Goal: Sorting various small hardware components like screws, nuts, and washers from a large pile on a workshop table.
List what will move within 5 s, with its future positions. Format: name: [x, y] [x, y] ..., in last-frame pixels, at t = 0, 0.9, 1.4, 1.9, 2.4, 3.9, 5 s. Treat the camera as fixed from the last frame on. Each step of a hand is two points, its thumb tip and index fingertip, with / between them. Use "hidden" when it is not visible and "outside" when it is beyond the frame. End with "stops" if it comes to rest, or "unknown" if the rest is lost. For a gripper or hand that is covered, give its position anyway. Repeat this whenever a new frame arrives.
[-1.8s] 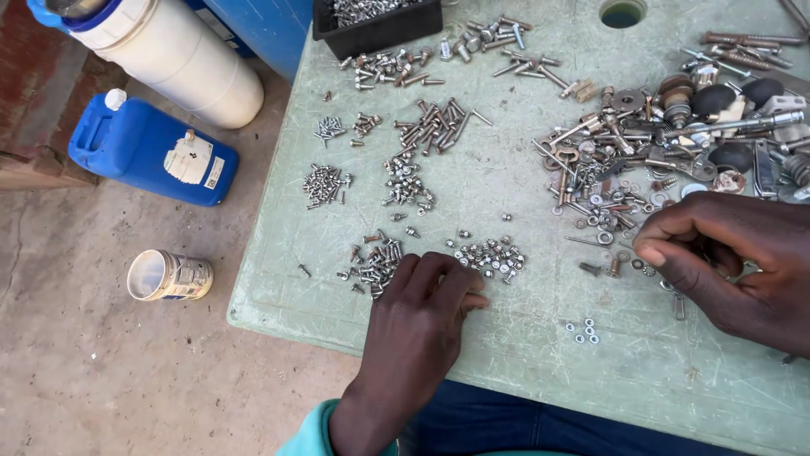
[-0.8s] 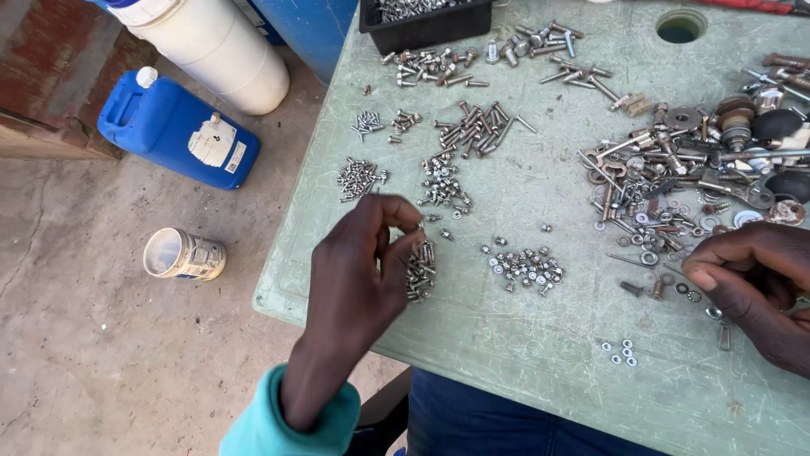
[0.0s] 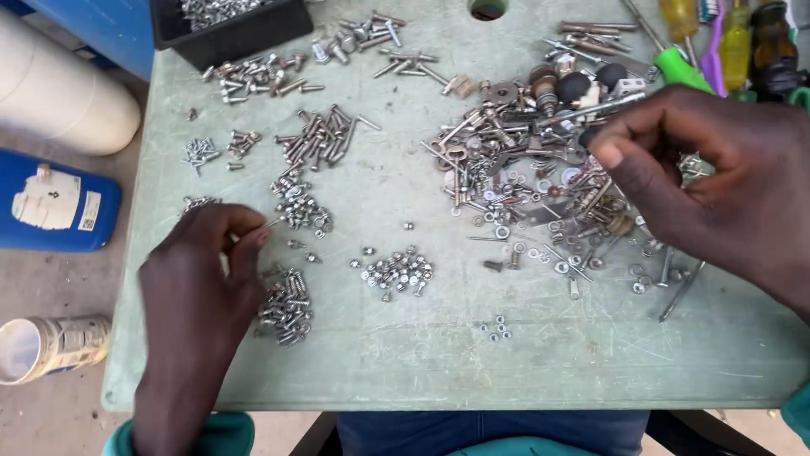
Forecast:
small silver screw: [271, 223] [542, 155] [537, 162] [543, 171] [541, 160] [574, 210] [510, 271]
left hand: [252, 241]/[257, 227] [541, 156]/[535, 148] [534, 164]/[532, 155] [543, 171]/[540, 166] [536, 163]/[535, 153] [562, 212]/[566, 204] [499, 274]/[497, 276]
right hand: [604, 156]/[598, 151] [604, 170]/[564, 165] [639, 175]/[594, 198] [678, 181]/[630, 195] [703, 170]/[626, 171] [662, 175]/[660, 159] [637, 171]/[636, 166]

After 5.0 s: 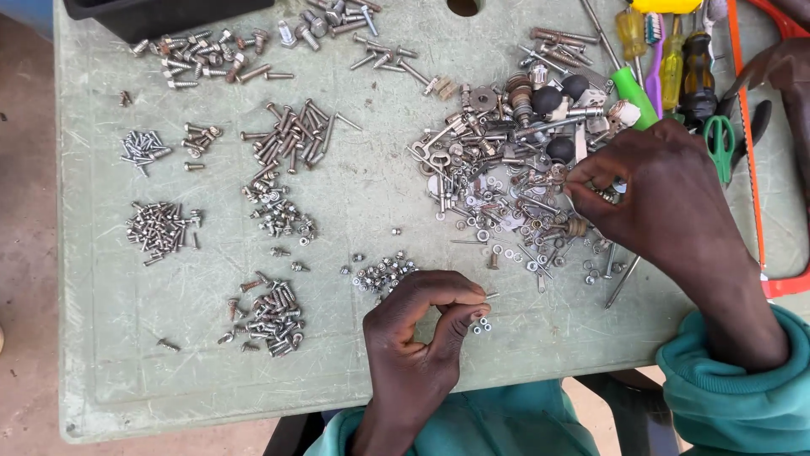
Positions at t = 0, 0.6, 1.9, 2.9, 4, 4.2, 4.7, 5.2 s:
small silver screw: [490, 295] [482, 299] [496, 311] [493, 311] [482, 306] [495, 313] stops
left hand: [480, 297]/[479, 300] [467, 295]/[471, 304] [473, 304]/[485, 319] [467, 297]/[481, 313] [465, 305]/[468, 315] [477, 313]/[481, 320] [478, 312]/[486, 321] [471, 311]/[478, 321]
right hand: [578, 186]/[577, 182] [506, 304]/[499, 286] [517, 319]/[504, 293] [501, 317]/[502, 305] [497, 307]/[487, 291] [507, 307]/[501, 306] [512, 310]/[502, 311] [506, 307]/[500, 305]

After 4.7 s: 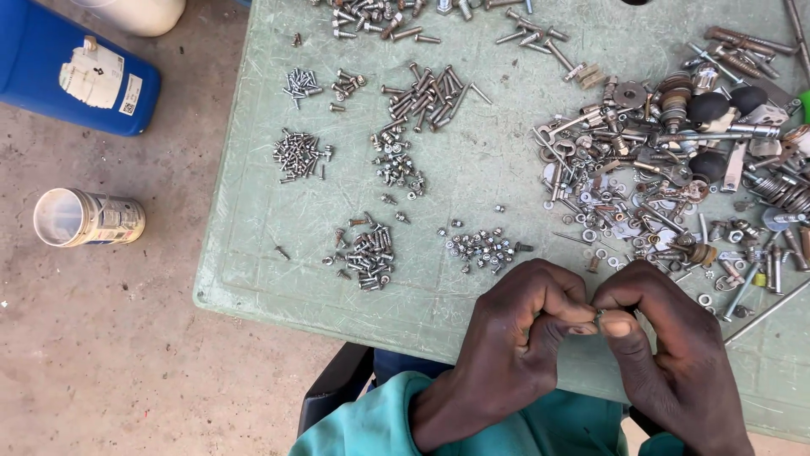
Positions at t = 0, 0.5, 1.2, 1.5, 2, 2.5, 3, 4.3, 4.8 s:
small silver screw: [596, 317] [592, 312] [591, 311] [591, 316] [593, 322] [589, 329] [583, 326] [555, 307] [420, 279]
small silver nut: hidden hidden [593, 311] [594, 316] [595, 322] hidden hidden [549, 307] [416, 281]
left hand: [574, 310]/[583, 319] [567, 306]/[576, 316] [569, 301]/[576, 318] [568, 303]/[575, 318] [578, 308]/[579, 324] [573, 311]/[580, 329] [568, 310]/[570, 326] [537, 298]/[537, 305] [413, 285]/[400, 284]
right hand: [615, 317]/[598, 318] [609, 312]/[598, 311] [630, 323]/[601, 301] [625, 324]/[599, 314] [608, 327]/[598, 313] [611, 312]/[603, 348] [601, 332]/[591, 331] [644, 262]/[623, 256] [663, 175]/[621, 163]

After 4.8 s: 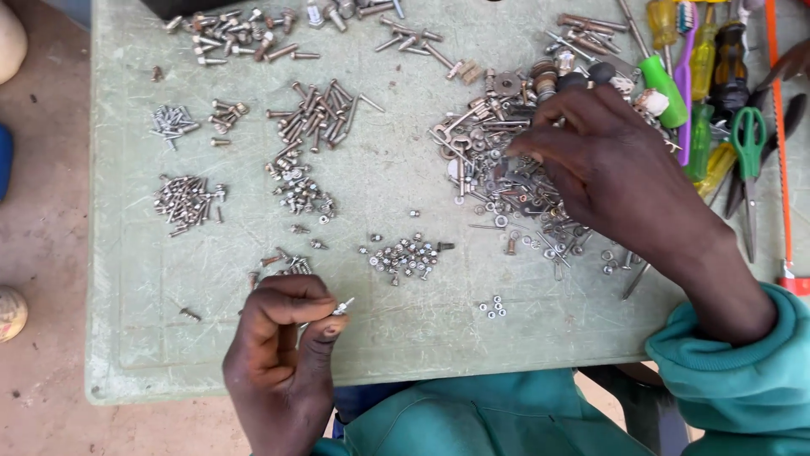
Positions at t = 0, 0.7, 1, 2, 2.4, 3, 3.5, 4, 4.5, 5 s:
small silver screw: [344, 305] [292, 235] [230, 194] [479, 277] [524, 293] [527, 291] [529, 290] [541, 297] [531, 297] [508, 297]
small silver nut: hidden hidden [538, 134] [535, 272] [528, 290] [534, 290] [539, 290] [540, 293] [540, 296] [513, 297]
left hand: [338, 313]/[324, 315] [277, 246]/[278, 239] [216, 208]/[227, 188] [471, 272]/[480, 265] [516, 296]/[523, 304] [526, 298]/[527, 311] [521, 286]/[523, 288] [527, 291]/[535, 301] [514, 288]/[528, 308] [470, 298]/[490, 323]
right hand: [549, 154]/[511, 149] [514, 153]/[512, 142] [537, 143]/[543, 130] [533, 292]/[541, 259] [530, 305]/[532, 280] [544, 307]/[536, 289] [539, 300]/[540, 279] [554, 303]/[540, 291] [557, 279]/[534, 308] [529, 280]/[521, 296]

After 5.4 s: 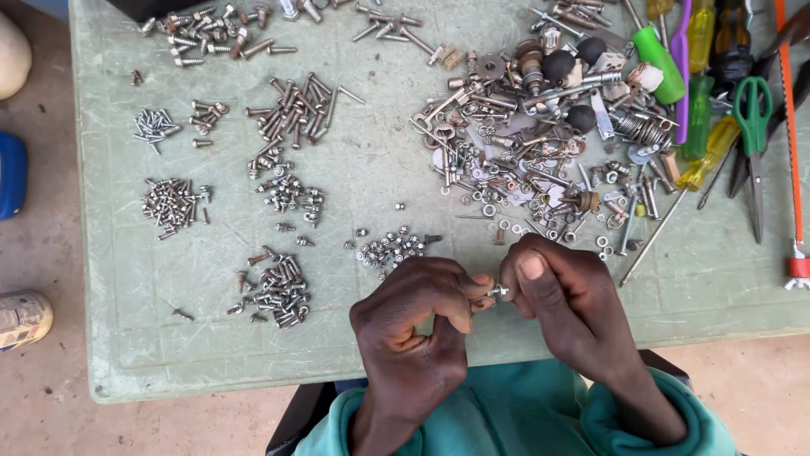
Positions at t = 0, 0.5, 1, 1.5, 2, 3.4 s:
left hand: [458, 290]/[463, 327] [454, 296]/[460, 333] [449, 311]/[455, 336] [469, 298]/[463, 334] [474, 294]/[455, 332] [277, 252]/[296, 231]
right hand: [527, 260]/[513, 302] [505, 287]/[503, 292] [516, 304]/[503, 293] [509, 275]/[512, 311] [503, 278]/[500, 299] [559, 112]/[537, 88]

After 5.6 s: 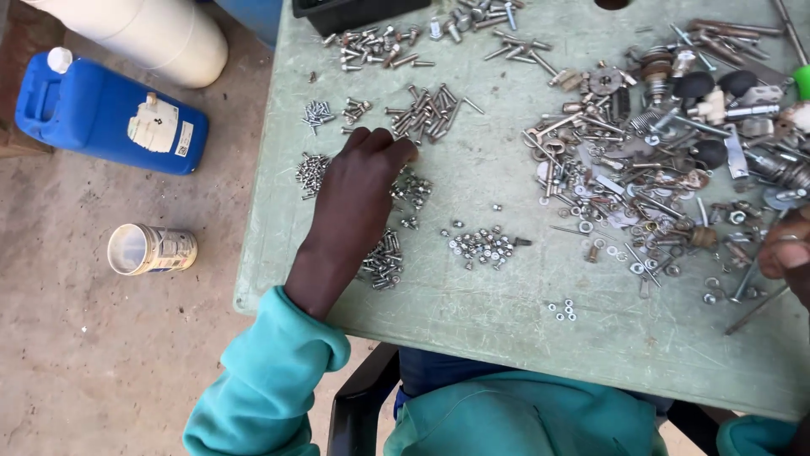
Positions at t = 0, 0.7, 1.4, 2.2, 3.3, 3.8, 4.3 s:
small silver screw: hidden hidden hidden [549, 240] [596, 278] [602, 281] hidden
small silver nut: hidden [779, 226] [774, 235] [747, 247] [605, 279] [610, 283] hidden
left hand: [371, 190]/[407, 158] [378, 174]/[409, 164] [382, 182]/[426, 174] [537, 237]/[537, 227] [541, 302]/[561, 300] [541, 309]/[556, 306] [528, 294]/[554, 287]
right hand: [782, 245]/[770, 246] [770, 238]/[755, 223] [774, 246]/[767, 222] [732, 258]/[750, 236] [615, 284]/[615, 270] [639, 264]/[622, 308] [609, 264]/[609, 293]

